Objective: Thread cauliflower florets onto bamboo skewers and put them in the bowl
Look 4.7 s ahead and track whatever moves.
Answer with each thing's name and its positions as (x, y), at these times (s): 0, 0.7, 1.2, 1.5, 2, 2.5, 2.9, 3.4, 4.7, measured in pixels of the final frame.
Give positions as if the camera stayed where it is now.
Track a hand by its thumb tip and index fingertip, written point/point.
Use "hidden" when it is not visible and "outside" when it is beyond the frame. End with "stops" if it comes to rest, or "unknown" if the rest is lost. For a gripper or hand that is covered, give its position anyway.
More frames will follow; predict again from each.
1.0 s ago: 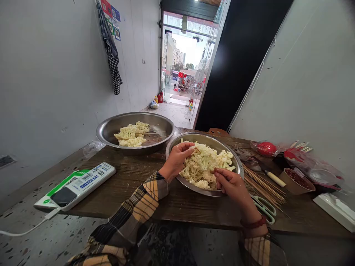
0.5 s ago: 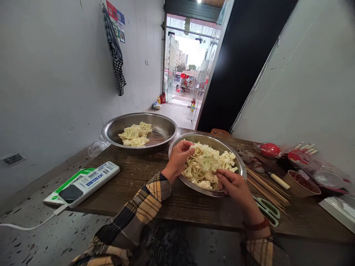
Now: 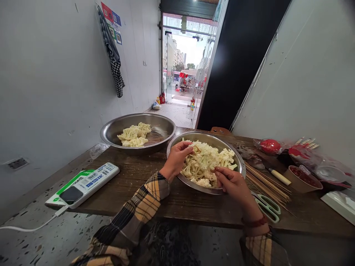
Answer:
bamboo skewer loaded with cauliflower: (205, 154) (204, 154) (204, 154) (204, 154) (205, 154) (206, 154) (208, 156) (207, 155) (211, 159)
left hand: (194, 148)/(193, 146) (195, 148)/(192, 146) (194, 148)/(192, 147) (195, 149)/(193, 147) (195, 151)/(193, 149) (197, 152)/(195, 151) (200, 152)/(201, 155) (194, 146)/(199, 149) (196, 154)/(195, 156)
right hand: (215, 172)/(211, 174) (215, 172)/(211, 174) (215, 172)/(211, 175) (215, 172)/(211, 175) (215, 172)/(214, 179) (215, 172)/(216, 182) (216, 171)/(217, 180) (217, 170)/(213, 174) (215, 173)/(215, 172)

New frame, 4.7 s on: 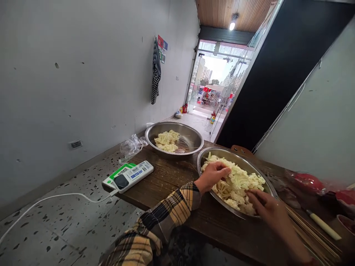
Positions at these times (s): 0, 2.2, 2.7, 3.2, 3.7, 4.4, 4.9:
bamboo skewer loaded with cauliflower: (239, 178) (179, 133) stops

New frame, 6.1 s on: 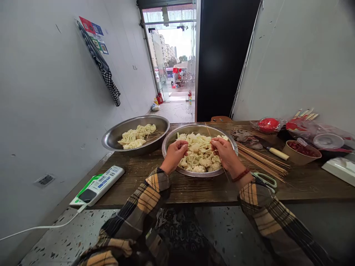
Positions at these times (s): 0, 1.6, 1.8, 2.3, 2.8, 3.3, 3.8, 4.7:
bamboo skewer: (211, 140) (207, 142) (199, 152) (202, 152) (201, 153) (200, 154) (200, 154) (198, 156)
pale cauliflower floret: hidden (190, 145) (186, 143) (188, 144) (187, 146) (184, 146) (184, 144) (181, 144)
left hand: (189, 146)/(188, 145) (192, 144)/(192, 143) (190, 144)/(190, 143) (188, 142)/(190, 141) (191, 148)/(189, 142) (189, 146)/(186, 140) (187, 145)/(183, 139) (186, 146)/(182, 141)
right hand: (210, 142)/(211, 143) (207, 148)/(202, 145) (200, 155)/(194, 152) (202, 156)/(197, 150) (202, 158)/(197, 151) (201, 160)/(195, 152) (202, 160)/(195, 153) (199, 161)/(194, 154)

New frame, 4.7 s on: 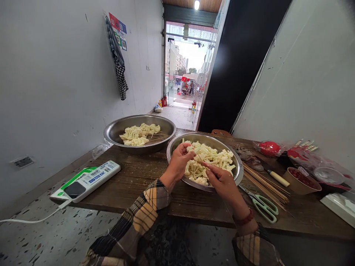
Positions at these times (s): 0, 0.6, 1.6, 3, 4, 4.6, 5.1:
bamboo skewer: (206, 166) (206, 165) (206, 165) (208, 167) (221, 159) (217, 162) (210, 165)
pale cauliflower floret: (191, 151) (191, 153) (193, 155) (199, 157) (216, 154) (210, 158) (208, 162)
left hand: (196, 153)/(192, 147) (199, 155)/(194, 152) (200, 158)/(197, 156) (207, 157)/(203, 163) (191, 165)/(187, 165) (202, 148)/(198, 148) (202, 149)/(200, 148)
right hand: (207, 171)/(201, 163) (207, 171)/(202, 163) (208, 171)/(202, 164) (209, 168)/(203, 169) (223, 160)/(217, 162) (220, 164)/(213, 166) (210, 168)/(206, 173)

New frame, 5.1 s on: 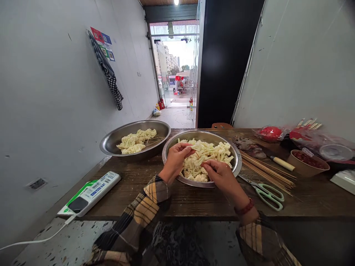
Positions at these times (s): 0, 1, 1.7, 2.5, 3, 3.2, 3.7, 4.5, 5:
bamboo skewer: (204, 163) (202, 163) (202, 162) (206, 162) (204, 162) (202, 164) (201, 162) (215, 155) (217, 153)
pale cauliflower floret: (201, 160) (199, 161) (200, 161) (202, 160) (201, 160) (200, 162) (200, 161) (212, 155) (214, 154)
pale cauliflower floret: (191, 149) (190, 149) (190, 151) (196, 156) (196, 157) (192, 157) (194, 157) (212, 150) (214, 150)
left hand: (193, 147)/(192, 147) (194, 150)/(190, 149) (196, 152)/(191, 150) (199, 156)/(197, 155) (199, 153)/(200, 156) (194, 150)/(196, 153) (197, 151)/(199, 157) (193, 154)/(194, 155) (194, 165)/(197, 167)
right hand: (204, 165)/(202, 171) (203, 165)/(201, 171) (204, 165)/(201, 170) (206, 165)/(203, 169) (204, 164)/(202, 169) (202, 166)/(200, 169) (204, 166)/(200, 166) (217, 160)/(212, 160) (220, 159)/(214, 161)

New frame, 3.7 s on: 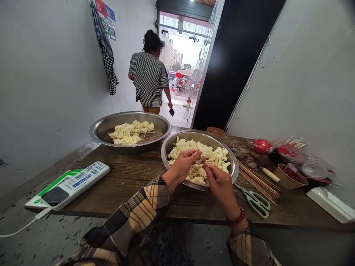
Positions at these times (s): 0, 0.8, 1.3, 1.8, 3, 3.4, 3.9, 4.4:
bamboo skewer: (204, 164) (218, 159) (221, 157) (215, 161) (200, 165) stops
pale cauliflower floret: (202, 163) (215, 158) (218, 158) (212, 158) (198, 165) stops
pale cauliflower floret: (199, 158) (216, 154) (218, 154) (212, 154) (199, 160) stops
small cauliflower floret: hidden hidden hidden (194, 155) (187, 150) stops
left hand: (204, 153)/(202, 159) (195, 154)/(195, 156) (193, 166)/(195, 168) (198, 154)/(194, 152) (189, 147)/(186, 147) stops
right hand: (207, 169)/(201, 168) (221, 164)/(213, 163) (224, 164)/(216, 164) (220, 164)/(212, 164) (203, 170)/(199, 175) stops

